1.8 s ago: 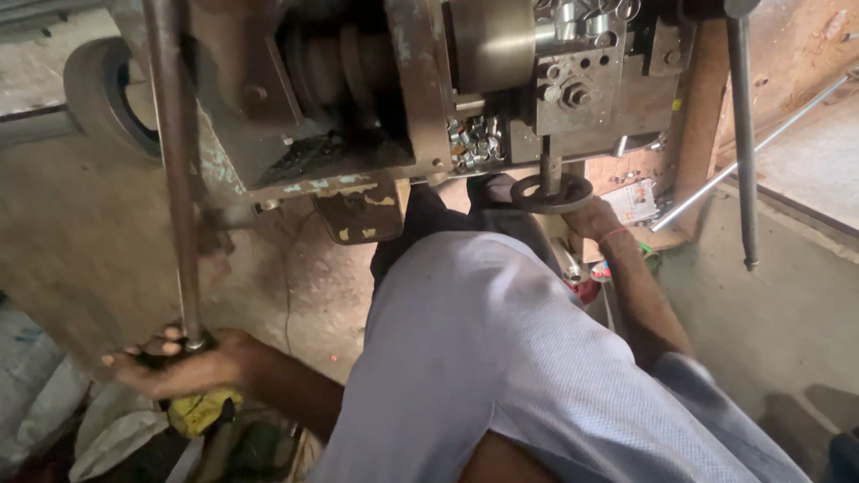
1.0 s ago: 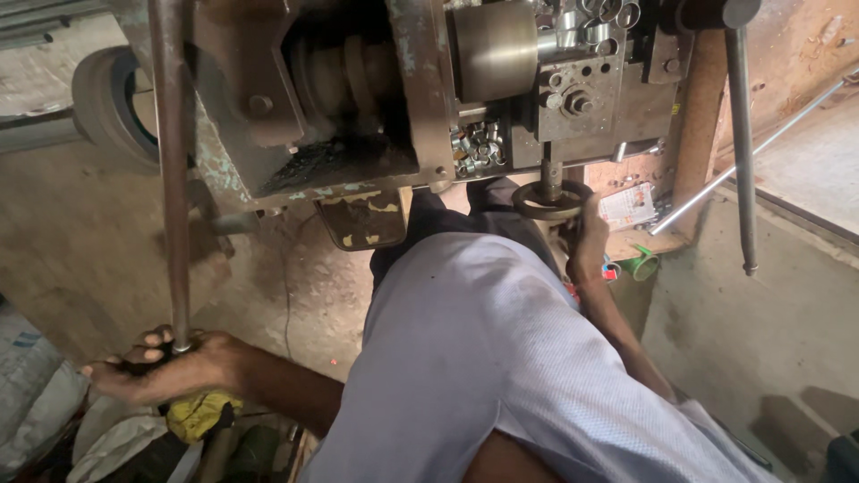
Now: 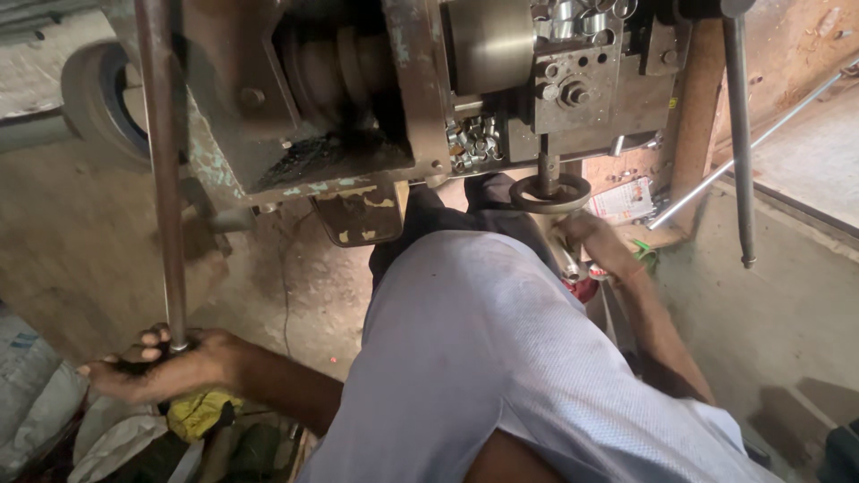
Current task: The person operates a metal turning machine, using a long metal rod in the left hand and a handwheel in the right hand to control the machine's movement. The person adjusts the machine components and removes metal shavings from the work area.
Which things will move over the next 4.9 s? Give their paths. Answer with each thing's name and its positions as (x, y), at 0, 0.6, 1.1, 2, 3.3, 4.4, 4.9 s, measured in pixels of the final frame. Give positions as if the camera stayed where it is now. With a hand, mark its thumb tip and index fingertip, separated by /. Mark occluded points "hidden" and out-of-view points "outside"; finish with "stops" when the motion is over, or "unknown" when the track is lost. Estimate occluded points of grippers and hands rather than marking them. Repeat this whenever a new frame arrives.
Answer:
right hand: (566, 225)/(554, 229) (517, 223)/(522, 216) (586, 190)/(553, 218) (555, 194)/(557, 179) (594, 189)/(560, 186) (512, 222)/(512, 212) (522, 218)/(518, 208)

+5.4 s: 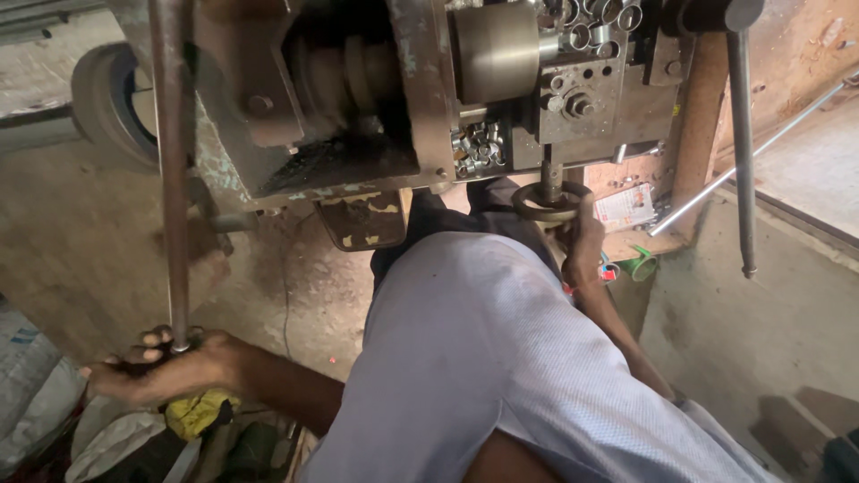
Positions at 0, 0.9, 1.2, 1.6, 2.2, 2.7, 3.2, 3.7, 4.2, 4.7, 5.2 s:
right hand: (587, 196)/(556, 195) (552, 198)/(549, 195) (513, 220)/(519, 202) (519, 212)/(533, 194) (606, 193)/(567, 192) (599, 194)/(571, 194) (564, 226)/(551, 232) (515, 208)/(523, 204) (533, 214)/(536, 197) (619, 179)/(574, 200) (550, 189)/(549, 181)

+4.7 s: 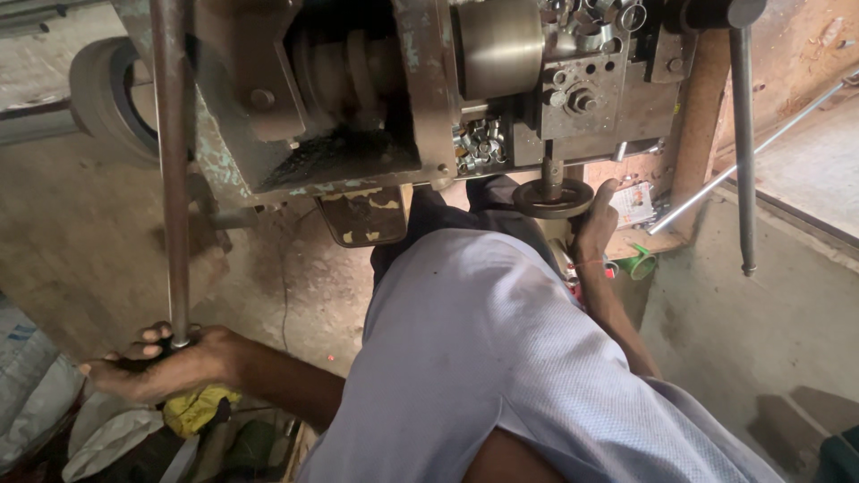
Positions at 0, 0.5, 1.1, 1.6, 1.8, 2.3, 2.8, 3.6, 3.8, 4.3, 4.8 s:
right hand: (616, 181)/(571, 201) (547, 190)/(547, 183) (529, 206)/(525, 194) (519, 217)/(519, 214) (598, 197)/(565, 191) (598, 200)/(570, 197) (560, 230)/(551, 225) (556, 197)/(553, 188) (543, 203)/(531, 213) (622, 182)/(576, 201) (537, 189)/(540, 182)

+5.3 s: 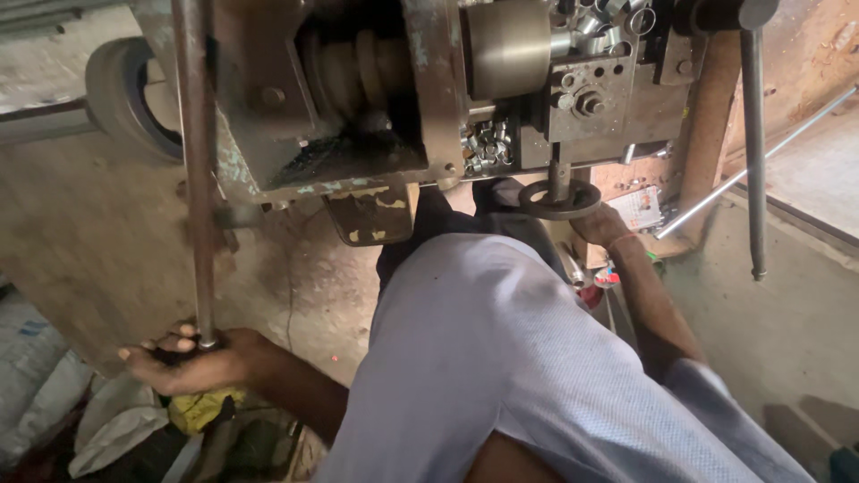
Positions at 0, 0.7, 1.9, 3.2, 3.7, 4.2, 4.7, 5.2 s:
long metal lever rod: (200, 174) (188, 169) (182, 171) (183, 171) (187, 174) (197, 176) (181, 175) (183, 168)
left hand: (119, 367)/(136, 345) (101, 367)/(104, 339) (103, 367)/(110, 341) (97, 367)/(123, 345) (96, 372)/(130, 347) (123, 371)/(136, 352) (97, 372)/(108, 354) (98, 366)/(121, 344)
right hand: (550, 208)/(539, 197) (559, 209)/(538, 215) (539, 232)/(536, 222) (624, 189)/(579, 200) (520, 213)/(529, 208) (533, 216)/(535, 206) (569, 210)/(562, 200) (617, 190)/(575, 193)

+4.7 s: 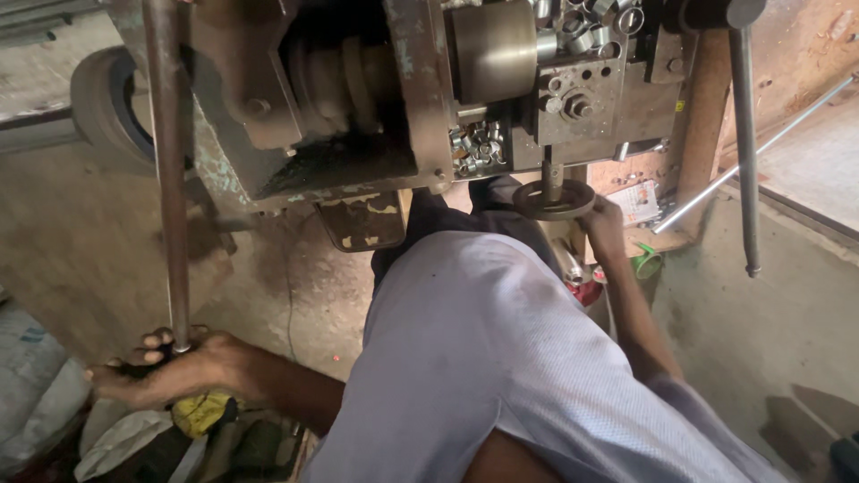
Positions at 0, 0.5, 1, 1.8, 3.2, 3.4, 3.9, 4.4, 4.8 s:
left hand: (92, 378)/(102, 360) (92, 373)/(115, 349) (107, 381)/(111, 348) (103, 377)/(110, 350) (112, 387)/(87, 368) (101, 382)/(91, 351) (104, 371)/(107, 349) (93, 376)/(92, 353) (84, 373)/(95, 349)
right hand: (566, 205)/(560, 196) (614, 187)/(572, 189) (528, 211)/(535, 203) (529, 206)/(530, 191) (510, 208)/(519, 193) (587, 208)/(578, 205) (531, 204)/(532, 198) (519, 218)/(519, 213) (616, 186)/(570, 197)

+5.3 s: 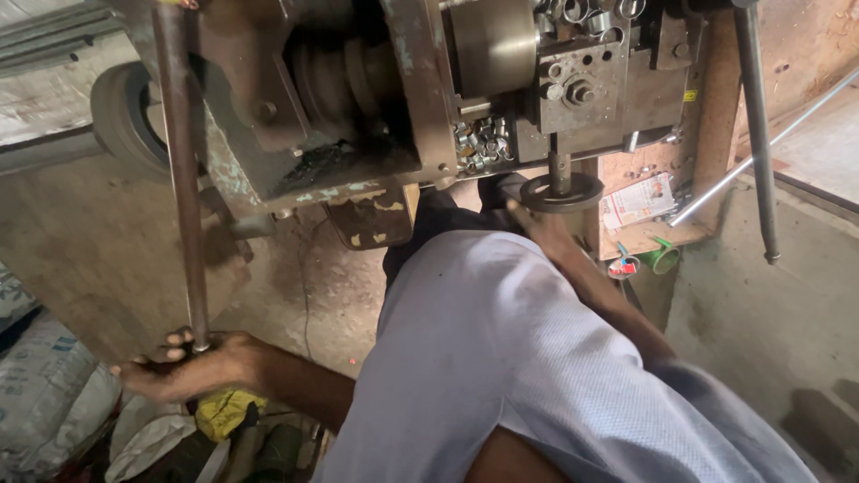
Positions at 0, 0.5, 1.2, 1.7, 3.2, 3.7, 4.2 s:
long metal lever rod: (185, 177) (188, 178) (184, 179) (185, 176) (225, 178) (247, 162) (273, 174)
left hand: (120, 375)/(128, 352) (122, 374)/(136, 354) (118, 379)/(121, 354) (120, 373)/(134, 352) (192, 339)/(232, 336) (278, 274)/(299, 271) (295, 269)/(314, 263)
right hand: (514, 207)/(523, 195) (535, 211)/(533, 198) (521, 214)/(527, 207) (632, 171)/(589, 199) (549, 189)/(545, 178) (632, 102)/(634, 62) outside

